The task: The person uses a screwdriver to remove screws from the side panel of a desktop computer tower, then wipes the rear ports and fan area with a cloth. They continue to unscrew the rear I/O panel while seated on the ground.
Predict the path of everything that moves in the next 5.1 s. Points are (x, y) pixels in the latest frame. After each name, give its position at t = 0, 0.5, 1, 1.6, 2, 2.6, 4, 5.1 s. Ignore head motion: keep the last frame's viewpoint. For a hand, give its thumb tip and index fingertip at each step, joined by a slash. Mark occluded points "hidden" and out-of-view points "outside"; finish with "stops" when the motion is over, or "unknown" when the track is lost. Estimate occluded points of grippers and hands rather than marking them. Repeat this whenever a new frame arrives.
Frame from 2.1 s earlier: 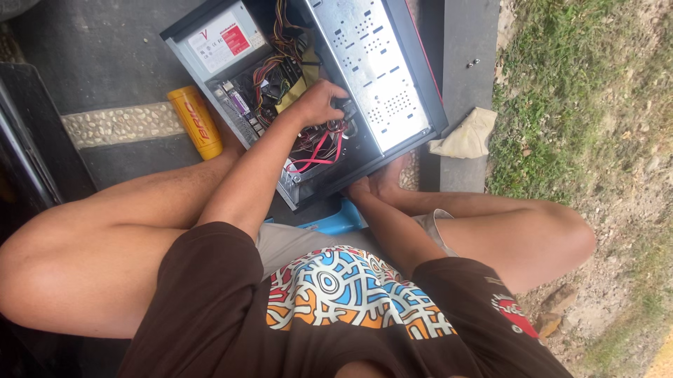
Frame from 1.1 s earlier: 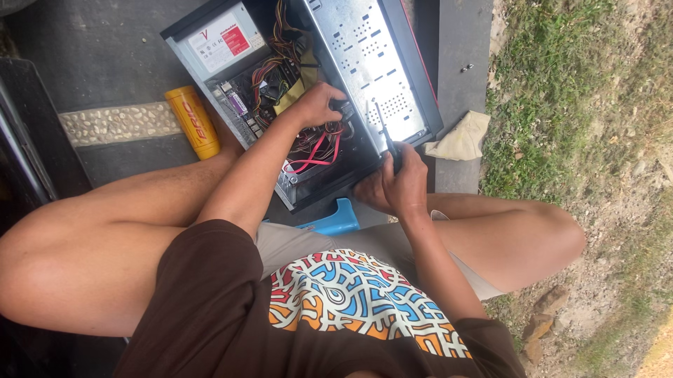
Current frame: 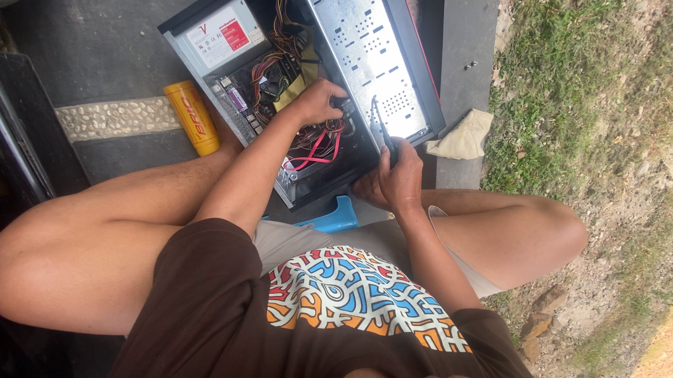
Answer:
right hand: (386, 146)/(392, 140) (388, 146)/(393, 139) (387, 143)/(393, 135) (387, 141)/(393, 134) (386, 142)/(391, 135) (386, 142)/(390, 135) (388, 137)/(397, 136) (396, 87)/(396, 86)

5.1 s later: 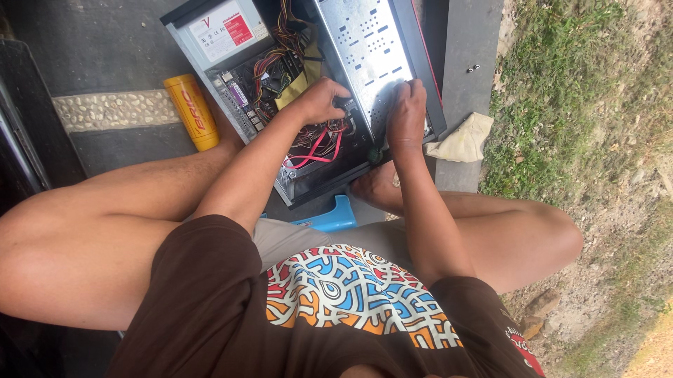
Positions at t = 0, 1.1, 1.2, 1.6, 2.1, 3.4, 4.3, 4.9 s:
right hand: (399, 90)/(399, 88) (390, 94)/(391, 91) (391, 93)/(393, 90) (385, 98)/(386, 91) (384, 98)/(384, 92) (380, 100)/(379, 94) (380, 96)/(383, 96) (381, 96)/(385, 92)

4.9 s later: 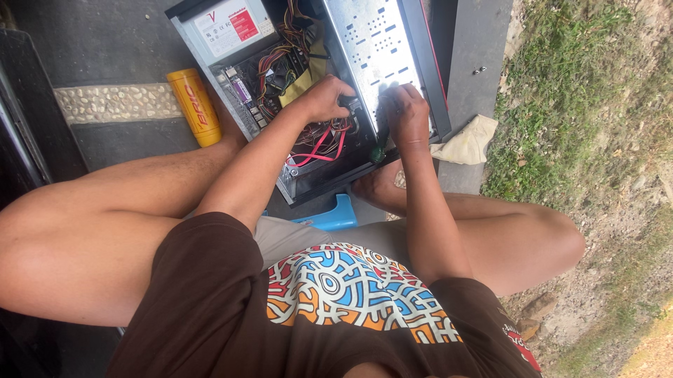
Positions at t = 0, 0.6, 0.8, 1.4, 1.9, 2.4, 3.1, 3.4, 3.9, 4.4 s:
green-handled screwdriver: (382, 134) (382, 134) (382, 134) (390, 124) (425, 108) (415, 117) (415, 113) (416, 101) stops
right hand: (384, 95)/(388, 92) (376, 103)/(387, 89) (381, 97)/(385, 94) (368, 146)/(386, 141) (435, 126)/(440, 113) (427, 128)/(429, 112) (430, 128)/(430, 99) (410, 100)/(430, 88) (407, 100)/(427, 91) (416, 111)/(423, 83)

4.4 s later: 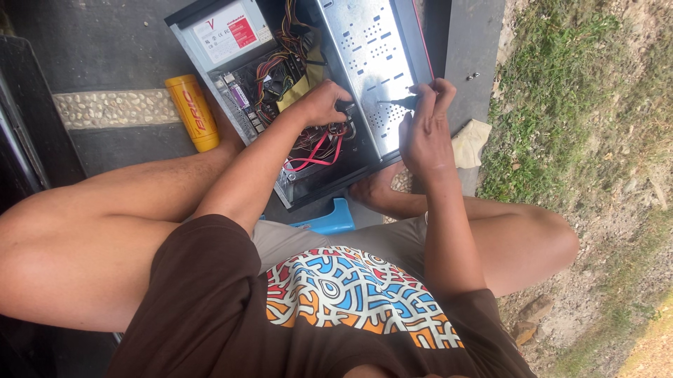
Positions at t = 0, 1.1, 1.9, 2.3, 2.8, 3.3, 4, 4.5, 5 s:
right hand: (411, 113)/(417, 86) (396, 107)/(419, 96) (407, 105)/(422, 95) (402, 110)/(424, 91) (401, 101)/(429, 93) (403, 100)/(429, 107) (409, 104)/(419, 90) (409, 105)/(411, 100) (404, 101)/(411, 101)

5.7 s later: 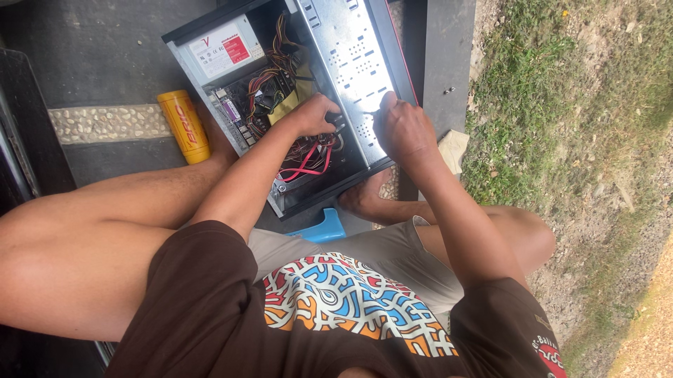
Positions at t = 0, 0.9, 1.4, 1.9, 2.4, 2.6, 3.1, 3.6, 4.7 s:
green-handled screwdriver: (379, 114) (377, 115) (382, 115) (375, 115) (379, 127) (385, 127) (414, 112) (377, 117) (368, 126)
right hand: (381, 112)/(391, 110) (372, 117)/(388, 118) (377, 120)/(391, 119) (371, 116)/(389, 116) (382, 132)/(389, 136) (388, 128)/(392, 132) (415, 117)/(417, 112) (371, 135)/(382, 130) (429, 148)/(434, 150)

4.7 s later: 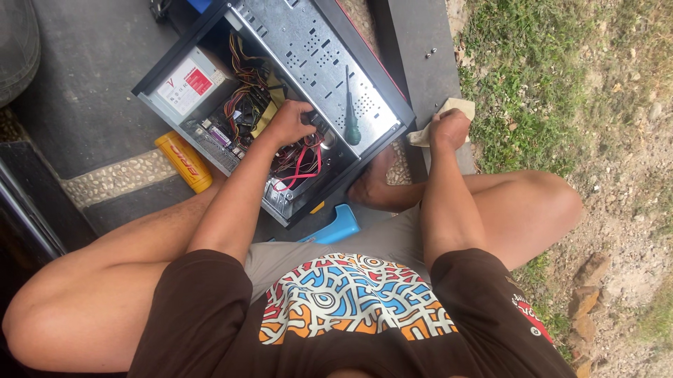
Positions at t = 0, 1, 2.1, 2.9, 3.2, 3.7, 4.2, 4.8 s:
small metal screw: hidden (426, 67) (367, 89) hidden hidden hidden (371, 90) (373, 85)
right hand: (435, 117)/(442, 117) (428, 72)/(426, 73) (365, 94)/(362, 93) (372, 97)/(367, 91) (360, 102)/(361, 100) (362, 106)/(358, 99) (373, 91)/(376, 89) (376, 89)/(376, 82)

